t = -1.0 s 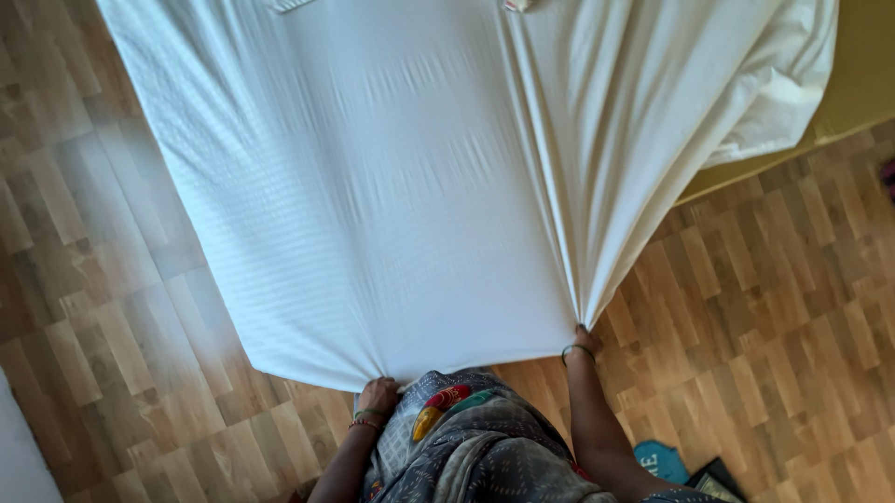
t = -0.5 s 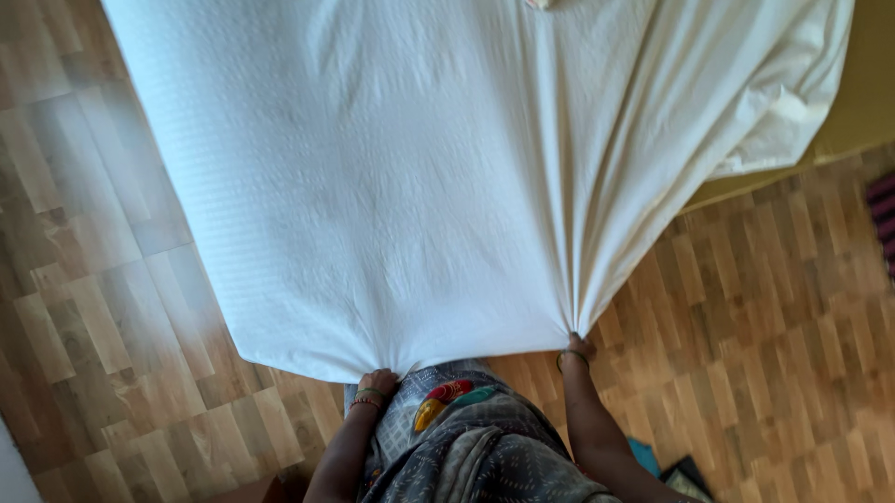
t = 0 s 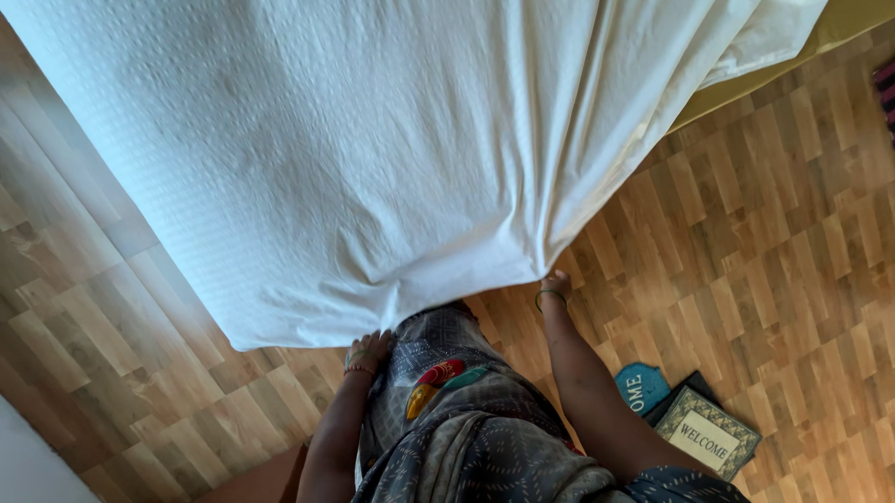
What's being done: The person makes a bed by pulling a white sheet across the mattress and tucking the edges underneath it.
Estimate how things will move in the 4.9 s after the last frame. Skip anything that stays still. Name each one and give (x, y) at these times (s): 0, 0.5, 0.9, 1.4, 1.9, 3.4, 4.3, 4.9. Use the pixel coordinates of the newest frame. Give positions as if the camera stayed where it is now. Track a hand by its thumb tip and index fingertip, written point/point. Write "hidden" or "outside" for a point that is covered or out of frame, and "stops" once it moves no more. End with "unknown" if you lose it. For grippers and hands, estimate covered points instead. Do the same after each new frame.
white bed sheet: (385, 133) (366, 51) (366, 51) (366, 51) (366, 51) (366, 51) outside outside
left hand: (393, 340)/(391, 331) (413, 282)/(414, 260) (482, 248)/(479, 206) (530, 244)/(533, 208) (593, 178)/(598, 141) (640, 99)/(630, 87) (638, 99)/(625, 82) (684, 86)/(676, 67)
right hand: (540, 265)/(546, 260) (471, 244)/(470, 234) (477, 225)/(482, 205) (531, 224)/(533, 208) (593, 176)/(601, 145) (693, 16)/(699, 9) (809, 5)/(809, 10) (770, 22)/(794, 2)

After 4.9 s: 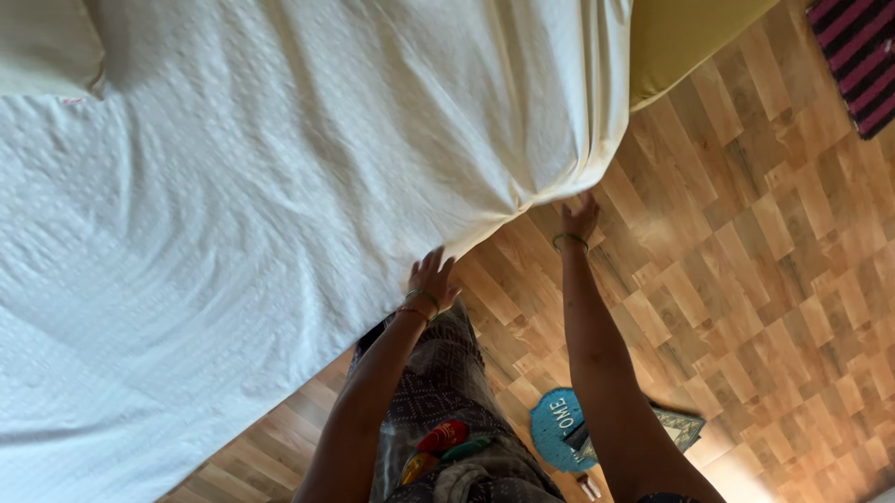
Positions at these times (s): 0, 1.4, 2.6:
white bed sheet: (273, 182) (277, 191) (266, 220)
left hand: (459, 290)/(453, 256) (462, 245)/(473, 214) (433, 359)/(429, 333)
right hand: (561, 196)/(585, 175) (525, 107)/(542, 110) (505, 228)/(505, 243)

